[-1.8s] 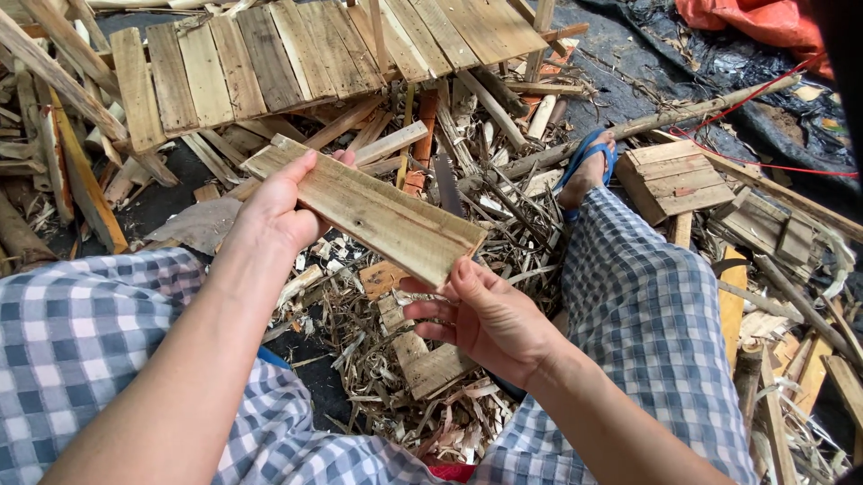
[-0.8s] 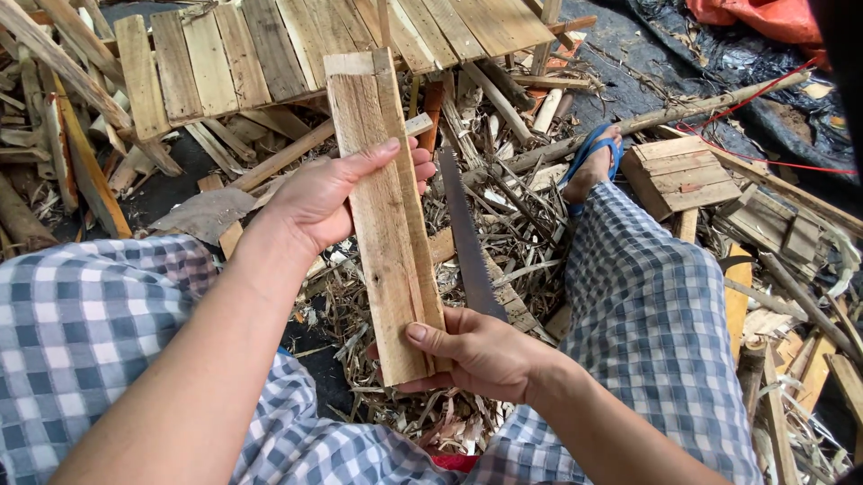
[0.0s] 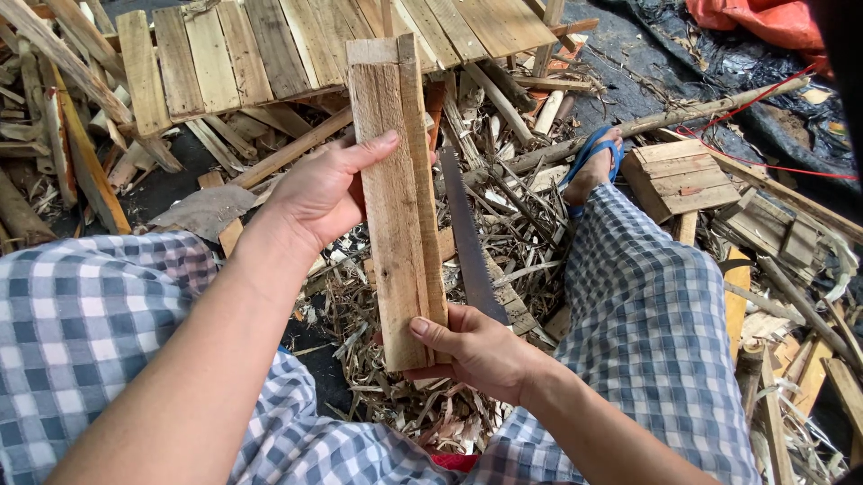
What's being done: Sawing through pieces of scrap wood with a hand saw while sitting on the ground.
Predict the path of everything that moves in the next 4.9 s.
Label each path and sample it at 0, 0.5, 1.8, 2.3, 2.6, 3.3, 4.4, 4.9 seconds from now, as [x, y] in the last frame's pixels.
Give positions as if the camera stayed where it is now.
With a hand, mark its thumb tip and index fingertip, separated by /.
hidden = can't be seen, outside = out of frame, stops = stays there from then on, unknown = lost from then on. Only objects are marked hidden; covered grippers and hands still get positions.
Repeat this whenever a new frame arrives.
hand saw with white and black handle: [476, 273] [476, 273] [476, 273] [476, 273] [476, 273] [476, 273] [457, 250] [441, 257]
shorter brown wooden plank: [388, 218] [395, 230] [416, 258] [417, 265] [407, 267] [346, 247] [329, 281] [332, 280]
longer pale wooden plank: [423, 202] [426, 217] [447, 250] [446, 254] [432, 257] [369, 240] [342, 282] [342, 282]
left hand: [392, 145]/[415, 127] [423, 155]/[412, 167] [454, 199]/[455, 193] [496, 234]/[423, 181] [451, 241]/[396, 191] [375, 229]/[337, 178] [363, 281]/[371, 245] [355, 273]/[359, 250]
right hand: [419, 324]/[406, 327] [406, 304]/[399, 280] [412, 288]/[411, 281] [407, 280]/[409, 291] [406, 300]/[404, 306] [426, 318]/[454, 295] [476, 348]/[470, 322] [470, 367]/[463, 336]

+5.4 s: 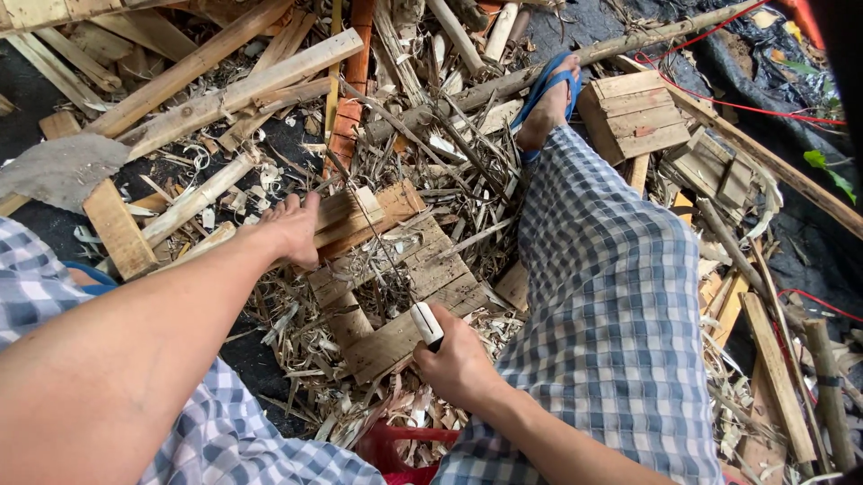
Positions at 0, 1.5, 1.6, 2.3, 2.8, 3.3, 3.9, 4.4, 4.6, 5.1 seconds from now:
hand saw with white and black handle: [391, 259] [387, 260] [389, 262] [386, 276] [373, 289] [370, 292] [377, 289] [379, 268] [383, 262] [369, 238]
shorter brown wooden plank: [256, 247] [257, 248] [257, 249] [260, 244] [273, 237] [274, 240] [274, 240] [260, 243] stops
left hand: [294, 257]/[305, 199] [315, 241]/[323, 193] [317, 245]/[323, 187] [285, 205]/[260, 173] [166, 279]/[166, 281] [185, 285]/[179, 276] [183, 283]/[173, 276] [346, 246]/[330, 186] [343, 242]/[328, 192] [358, 223]/[327, 186]
right hand: [426, 358]/[417, 311] [426, 352]/[423, 334] [429, 349]/[424, 329] [431, 353]/[426, 332] [429, 355]/[428, 337] [433, 360]/[431, 332] [432, 359]/[427, 332] [430, 358]/[425, 338] [427, 360]/[423, 336] [422, 345]/[419, 323]

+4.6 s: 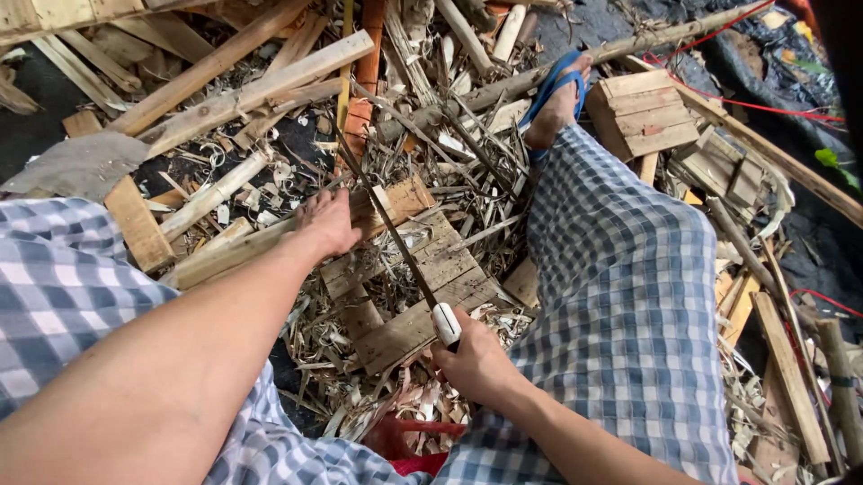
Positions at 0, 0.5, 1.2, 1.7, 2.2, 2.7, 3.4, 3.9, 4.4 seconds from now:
hand saw with white and black handle: [407, 255] [403, 243] [397, 235] [403, 246] [404, 248] [387, 209] [403, 249] [391, 219] [389, 224]
left hand: [354, 241]/[340, 191] [369, 222]/[338, 186] [363, 237]/[342, 196] [366, 236]/[345, 207] [366, 233]/[340, 203] [374, 238]/[355, 204] [351, 228]/[331, 201] [372, 233]/[344, 205] [366, 243]/[343, 209]
right hand: [440, 355]/[436, 331] [436, 340]/[433, 318] [428, 319]/[427, 305] [432, 327]/[424, 292] [433, 329]/[428, 306] [406, 271]/[408, 251] [440, 334]/[437, 324] [415, 287]/[411, 265] [414, 293]/[412, 274]

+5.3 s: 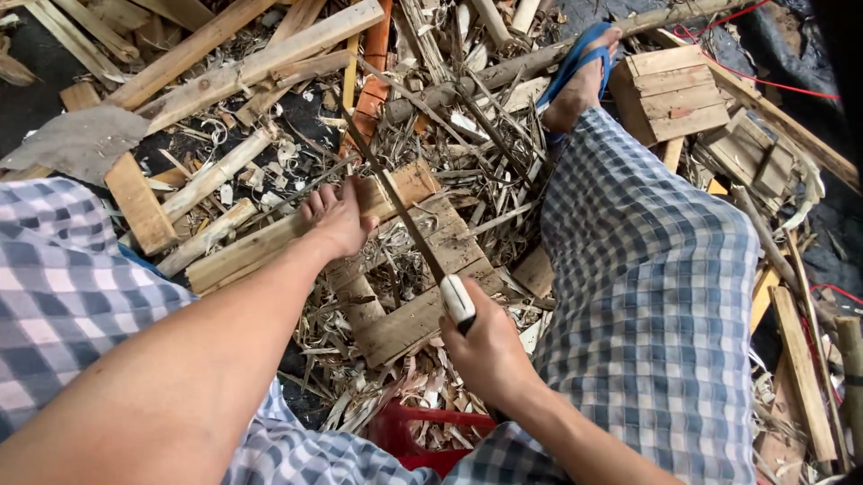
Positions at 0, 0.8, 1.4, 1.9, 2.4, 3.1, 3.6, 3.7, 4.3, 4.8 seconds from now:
hand saw with white and black handle: [415, 233] [419, 252] [411, 242] [401, 196] [416, 207] [401, 215] [398, 209] [401, 206] [413, 247] [422, 249]
left hand: [360, 224]/[346, 183] [365, 220]/[343, 174] [372, 224]/[344, 186] [383, 227]/[364, 187] [374, 221]/[353, 182] [371, 217]/[346, 179] [378, 222]/[350, 185] [370, 224]/[350, 184] [365, 220]/[346, 177] [376, 210]/[341, 178]
right hand: [447, 324]/[442, 309] [459, 347]/[453, 322] [442, 324]/[434, 298] [421, 261]/[429, 234] [444, 295]/[441, 270] [431, 279]/[424, 262] [421, 267]/[412, 257] [422, 286]/[416, 259] [453, 333]/[444, 289] [470, 343]/[451, 298]

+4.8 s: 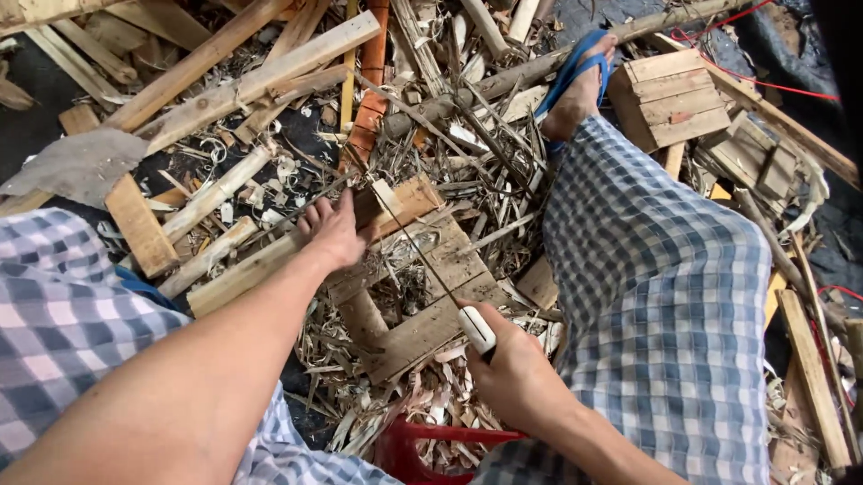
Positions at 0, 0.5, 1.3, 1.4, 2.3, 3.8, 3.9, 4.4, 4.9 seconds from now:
hand saw with white and black handle: [426, 260] [430, 259] [435, 260] [434, 260] [452, 262] [447, 251] stops
shorter brown wooden plank: [279, 253] [284, 247] [285, 241] [285, 241] [323, 163] outside outside [150, 92] [274, 238]
longer pale wooden plank: [293, 257] [297, 252] [311, 250] stops
left hand: [381, 220]/[346, 188] [372, 229]/[359, 196] [356, 233]/[363, 198] [359, 222]/[364, 195] [349, 179]/[344, 132] outside outside [52, 22]/outside [340, 229]/[357, 186]
right hand: [475, 355]/[456, 308] [472, 362]/[465, 342] [469, 358]/[462, 335] [469, 360]/[458, 325] [485, 362]/[471, 326] [479, 356]/[465, 320] [479, 353]/[467, 327] [475, 354]/[466, 322] [474, 355]/[465, 316]

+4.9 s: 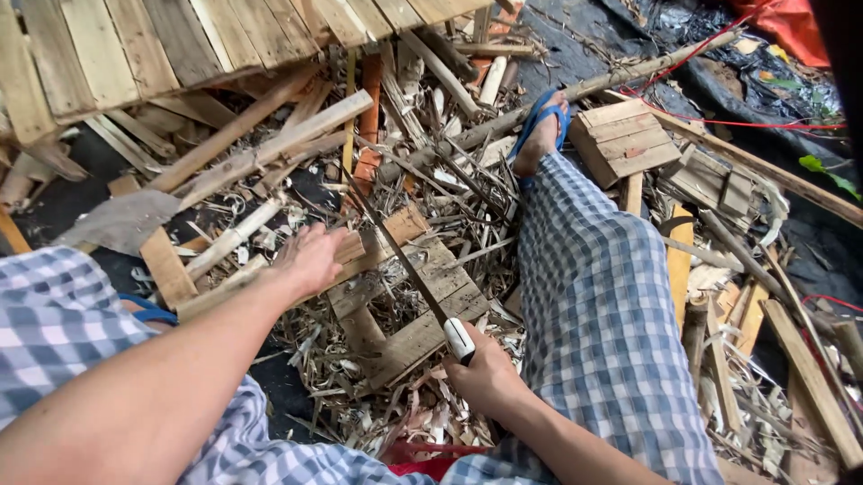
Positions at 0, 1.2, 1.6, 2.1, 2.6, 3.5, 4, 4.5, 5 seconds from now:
shorter brown wooden plank: [270, 280] [279, 273] [288, 278] stops
left hand: [327, 267]/[341, 228] [348, 257]/[339, 223] [192, 278]/[185, 281] [200, 315]/[206, 318] [205, 314]/[204, 317] [209, 309]/[206, 315] stops
right hand: [452, 368]/[443, 333] [446, 369]/[442, 354] [447, 370]/[436, 347] [445, 371]/[433, 347] [445, 371]/[436, 346] [448, 366]/[440, 332] [451, 364]/[440, 335] [449, 365]/[440, 342] [448, 366]/[438, 344]

